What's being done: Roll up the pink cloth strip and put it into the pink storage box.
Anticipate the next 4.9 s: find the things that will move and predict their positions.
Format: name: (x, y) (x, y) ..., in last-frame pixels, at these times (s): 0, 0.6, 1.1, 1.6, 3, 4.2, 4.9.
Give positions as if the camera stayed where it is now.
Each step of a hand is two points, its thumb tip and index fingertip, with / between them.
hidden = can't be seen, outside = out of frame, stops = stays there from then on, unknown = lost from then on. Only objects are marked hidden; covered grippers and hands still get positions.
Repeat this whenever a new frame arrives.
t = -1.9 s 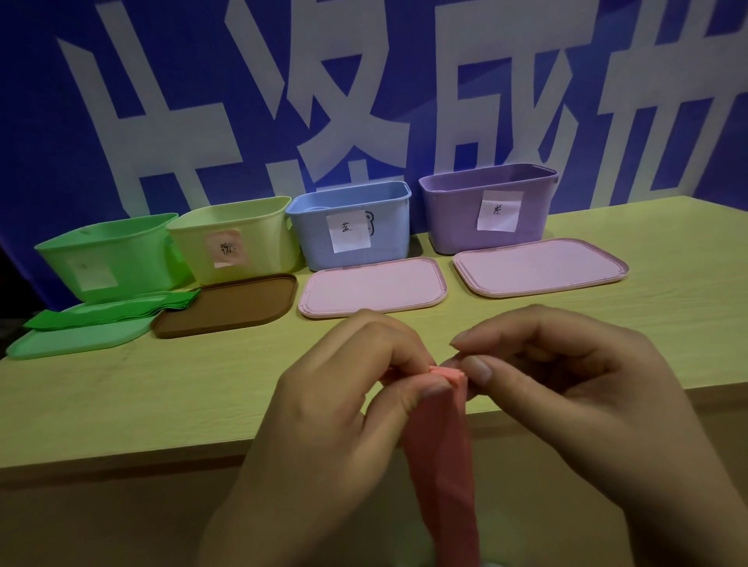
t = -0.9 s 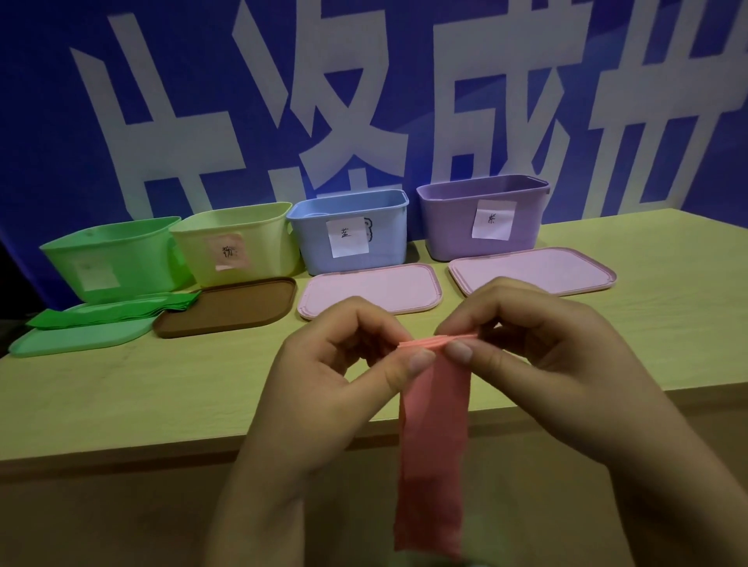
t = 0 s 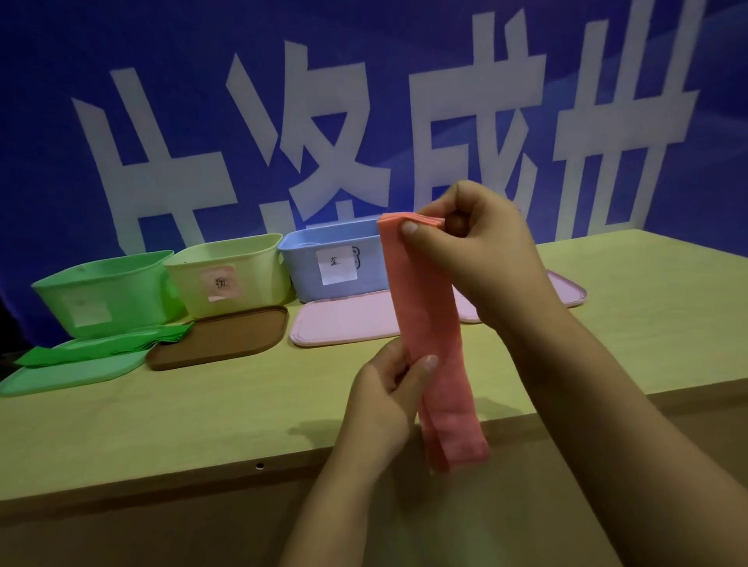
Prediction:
pink cloth strip: (431, 333) (438, 301) (445, 282) (462, 281) (425, 430) (421, 441) (417, 441)
left hand: (433, 357)/(443, 338) (444, 325)/(450, 315) (434, 380)/(447, 374) (464, 401)/(463, 385) (421, 337)/(416, 311) (400, 358)/(410, 394) (402, 365)/(429, 357)
right hand: (399, 215)/(419, 218) (404, 146)/(426, 149) (445, 110)/(466, 115) (454, 100)/(475, 104) (412, 333)/(414, 322) (412, 358)/(394, 356) (421, 342)/(395, 321)

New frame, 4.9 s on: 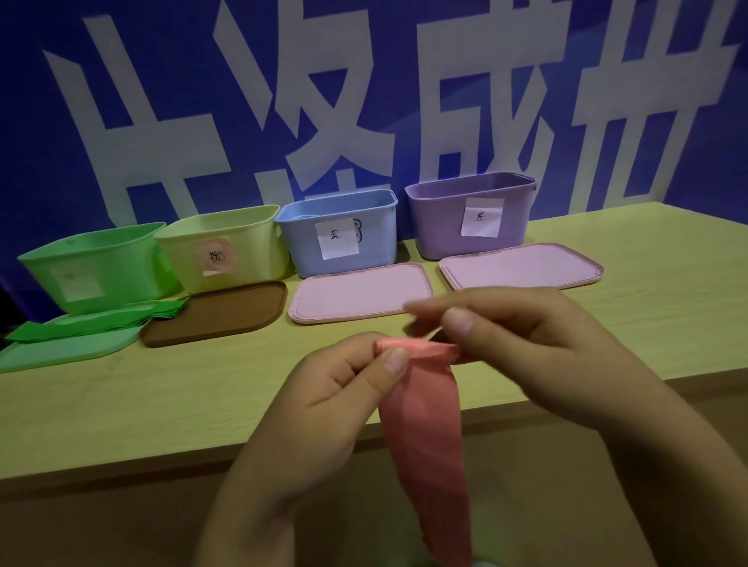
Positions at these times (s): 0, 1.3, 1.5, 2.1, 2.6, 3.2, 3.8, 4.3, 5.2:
pink cloth strip: (427, 438) (437, 445) (426, 441) (422, 441) (431, 431) (424, 422) (414, 437) (433, 414) (430, 408)
left hand: (410, 351)/(441, 342) (433, 322)/(453, 322) (428, 327)/(443, 321) (417, 357)/(425, 318) (432, 351)/(451, 320) (440, 346)/(451, 336) (421, 334)/(438, 331) (443, 337)/(447, 305) (438, 336)/(445, 321)
right hand: (434, 326)/(402, 301) (437, 333)/(420, 321) (424, 335)/(396, 317) (411, 338)/(395, 312) (436, 315)/(414, 292) (441, 315)/(433, 303) (429, 337)/(398, 300) (429, 312)/(402, 284) (437, 324)/(425, 307)

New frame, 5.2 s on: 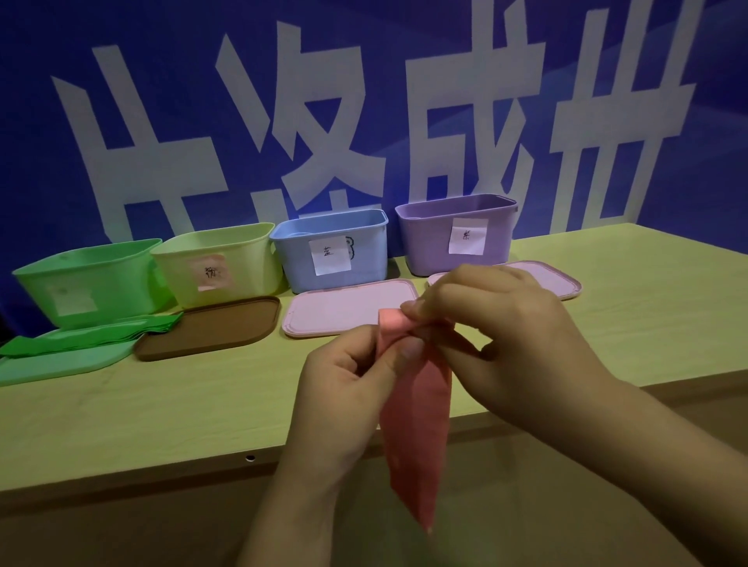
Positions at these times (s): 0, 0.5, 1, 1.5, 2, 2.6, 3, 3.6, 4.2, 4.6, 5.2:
pink cloth strip: (416, 409) (405, 424) (403, 374) (423, 395) (426, 387) (427, 405) (409, 408) (412, 361) (416, 359) (413, 405) (407, 331)
left hand: (422, 343)/(429, 330) (404, 346)/(419, 324) (389, 332)/(394, 315) (387, 327)/(407, 303) (417, 331)/(429, 305) (432, 348)/(430, 312) (400, 343)/(419, 327) (410, 345)/(421, 311) (412, 329)/(424, 313) (413, 321)/(427, 315) (390, 320)/(387, 288)
right hand: (422, 332)/(411, 318) (416, 340)/(384, 306) (428, 309)/(399, 278) (431, 306)/(407, 270) (424, 304)/(411, 269) (426, 319)/(416, 306) (409, 314)/(387, 281) (419, 311)/(400, 273) (432, 311)/(412, 276) (413, 332)/(389, 290) (450, 266)/(419, 235)

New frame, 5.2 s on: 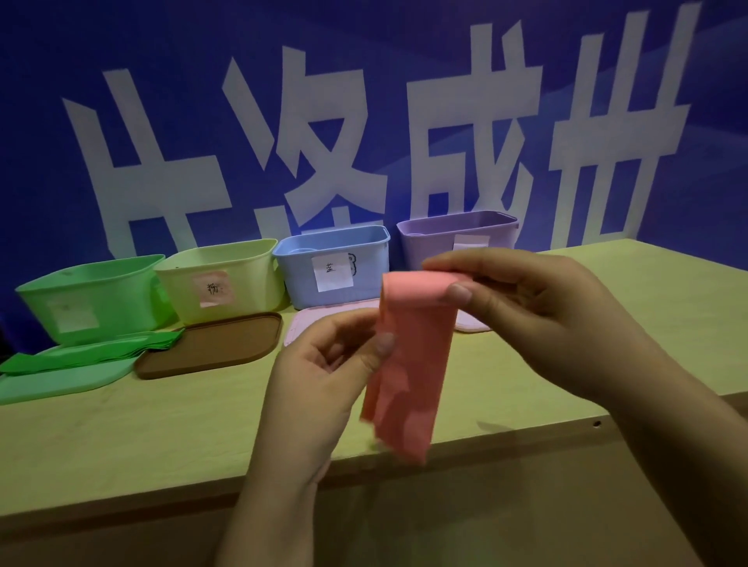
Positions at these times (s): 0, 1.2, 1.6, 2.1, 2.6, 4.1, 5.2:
pink cloth strip: (414, 357) (422, 352) (428, 390) (423, 379) (419, 412) (430, 372) (441, 362)
left hand: (396, 344)/(393, 311) (407, 332)/(396, 320) (413, 348)/(427, 313) (428, 336)/(434, 313) (445, 377)/(431, 358) (408, 362)/(411, 353) (435, 366)/(414, 375)
right hand: (457, 294)/(426, 262) (425, 285)/(405, 241) (437, 302)/(406, 263) (436, 305)/(417, 271) (421, 361)/(406, 330) (454, 330)/(424, 299) (458, 322)/(437, 286)

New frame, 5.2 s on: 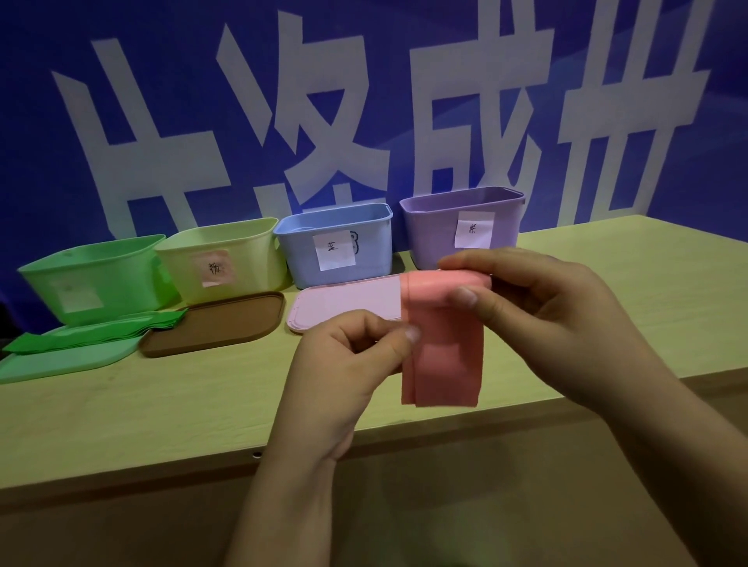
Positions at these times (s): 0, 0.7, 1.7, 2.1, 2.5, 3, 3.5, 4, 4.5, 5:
pink cloth strip: (444, 333) (455, 346) (441, 370) (448, 345) (445, 348) (430, 355) (444, 315) (445, 303) (450, 294) (444, 309)
left hand: (438, 339)/(416, 348) (460, 358)/(466, 328) (443, 364)/(447, 332) (453, 349)/(460, 339) (445, 336)/(449, 316) (432, 335)/(435, 318) (403, 339)/(401, 313) (405, 313)/(420, 310) (435, 311)/(423, 340) (449, 323)/(429, 292)
right hand: (463, 291)/(441, 254) (462, 300)/(445, 260) (459, 340)/(428, 306) (455, 307)/(440, 279) (448, 314)/(439, 275) (450, 327)/(426, 287) (467, 270)/(447, 260) (478, 267)/(452, 255) (470, 262)/(466, 253) (469, 276)/(454, 262)

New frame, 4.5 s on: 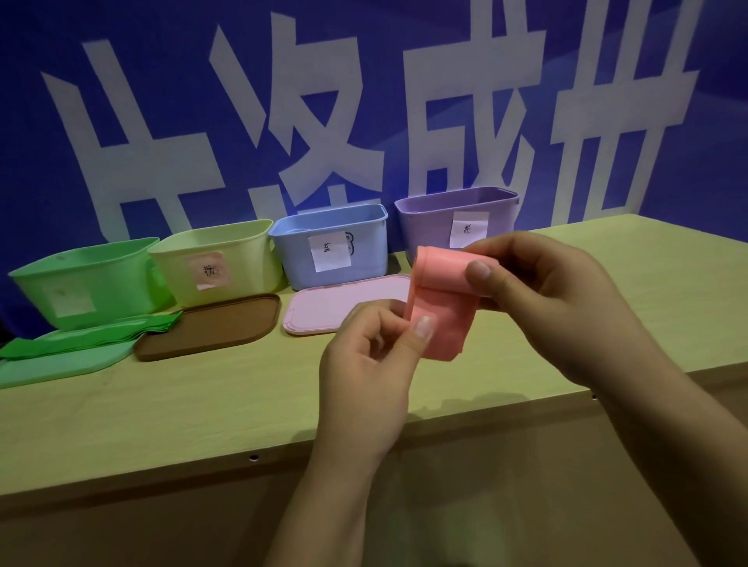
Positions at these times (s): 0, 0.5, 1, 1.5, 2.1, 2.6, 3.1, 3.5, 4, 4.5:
pink cloth strip: (445, 295) (439, 309) (443, 318) (436, 327) (439, 323) (437, 321) (422, 338) (418, 337) (424, 350) (445, 368)
left hand: (430, 312)/(419, 340) (444, 323)/(424, 292) (445, 339)/(451, 326) (444, 344)/(443, 318) (446, 343)/(429, 307) (437, 346)/(446, 330) (421, 339)/(430, 334) (422, 352)/(422, 330) (432, 345)/(427, 325) (462, 362)/(451, 344)
right hand: (464, 262)/(461, 253) (463, 276)/(449, 263) (455, 283)/(451, 260) (445, 325)/(444, 301) (464, 321)/(435, 283) (439, 327)/(430, 277) (428, 364)/(407, 312) (430, 335)/(417, 333) (436, 373)/(430, 323) (459, 358)/(450, 360)

